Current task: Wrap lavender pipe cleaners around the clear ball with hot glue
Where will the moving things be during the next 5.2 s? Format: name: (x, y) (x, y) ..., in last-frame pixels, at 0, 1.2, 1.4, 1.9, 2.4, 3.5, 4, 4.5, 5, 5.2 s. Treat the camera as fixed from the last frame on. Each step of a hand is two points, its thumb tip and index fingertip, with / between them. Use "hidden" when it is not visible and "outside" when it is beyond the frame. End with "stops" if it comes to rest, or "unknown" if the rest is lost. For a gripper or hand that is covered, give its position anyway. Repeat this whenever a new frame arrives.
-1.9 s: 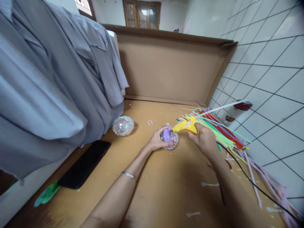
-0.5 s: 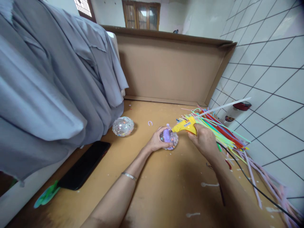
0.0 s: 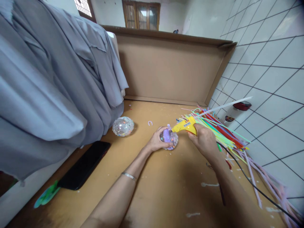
yellow hot glue gun: (187, 125) (188, 124) (188, 125) (192, 132) hidden (198, 142) stops
right hand: (189, 132)/(191, 132) (189, 131)/(193, 132) (189, 132)/(192, 133) (192, 135)/(196, 136) (176, 136)/(172, 132) (175, 140)/(171, 141) stops

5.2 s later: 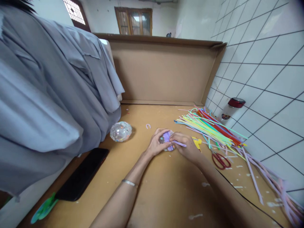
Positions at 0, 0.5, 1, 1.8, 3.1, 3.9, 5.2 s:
clear ball wrapped with lavender pipe cleaners: (167, 140) (168, 141) (166, 140) (166, 140) (163, 134) (165, 135) (165, 137)
left hand: (172, 144)/(170, 132) (174, 155)/(170, 132) (170, 148)/(166, 131) (168, 145)/(166, 131) (157, 128)/(161, 127) (158, 128)/(163, 128) (157, 128)/(167, 129)
right hand: (172, 141)/(169, 143) (173, 142)/(168, 143) (170, 140)/(169, 132) (167, 148)/(167, 132) (161, 148)/(162, 134) (168, 140)/(172, 128) (168, 141)/(171, 130)

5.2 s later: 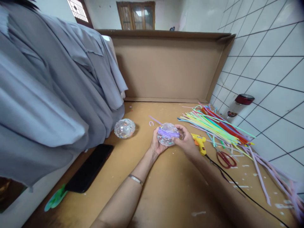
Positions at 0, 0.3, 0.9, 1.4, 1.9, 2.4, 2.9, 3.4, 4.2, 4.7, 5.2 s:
clear ball wrapped with lavender pipe cleaners: (168, 134) (168, 134) (169, 134) (171, 135) (173, 134) (174, 134) (166, 133) (164, 134) (166, 134) stops
left hand: (160, 126)/(170, 127) (161, 125)/(170, 126) (162, 125)/(169, 126) (164, 127)/(170, 126) (171, 138)/(169, 125) (173, 138)/(171, 126) (156, 127)/(169, 125) (153, 126)/(169, 126) (155, 127)/(170, 127) (159, 128)/(170, 127) (163, 130)/(169, 126)
right hand: (172, 139)/(175, 127) (171, 138)/(176, 126) (171, 138)/(175, 126) (171, 139)/(176, 126) (170, 139)/(178, 122) (170, 138)/(179, 122) (179, 131)/(182, 118) (172, 138)/(177, 121) stops

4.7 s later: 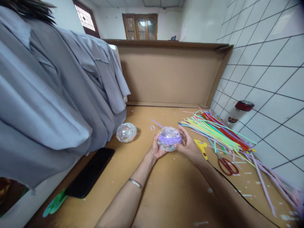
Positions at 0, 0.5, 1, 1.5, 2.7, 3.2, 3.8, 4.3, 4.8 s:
clear ball wrapped with lavender pipe cleaners: (169, 139) (169, 138) (173, 143) (173, 143) (167, 136) (167, 137) (174, 143) stops
yellow hot glue gun: (201, 146) (201, 146) (201, 146) (201, 146) (200, 146) (196, 142) (196, 127) (191, 128) (190, 128)
left hand: (160, 132)/(171, 132) (164, 135)/(170, 131) (176, 153)/(174, 134) (177, 152)/(176, 134) (171, 141)/(164, 129) (171, 141)/(164, 128) (179, 151)/(174, 133) stops
right hand: (173, 144)/(177, 126) (173, 144)/(178, 127) (178, 144)/(178, 131) (176, 142)/(174, 138) (190, 139)/(199, 143) (196, 143)/(202, 142) (198, 132)/(202, 131) (194, 134)/(197, 134) (193, 133)/(196, 134)

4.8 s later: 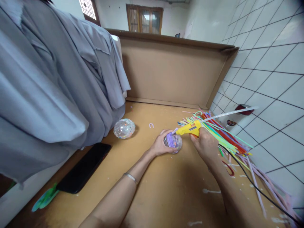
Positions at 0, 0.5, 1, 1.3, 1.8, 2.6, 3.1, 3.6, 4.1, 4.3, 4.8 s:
yellow hot glue gun: (190, 129) (190, 129) (190, 129) (190, 129) (191, 130) (194, 130) (196, 135) (198, 140) (202, 148) stops
right hand: (192, 134)/(196, 135) (191, 135)/(195, 134) (191, 135)/(195, 135) (191, 135)/(195, 135) (191, 135)/(195, 136) (193, 136)/(196, 137) (187, 139)/(189, 133) (183, 140)/(180, 142) (179, 145)/(175, 147) stops

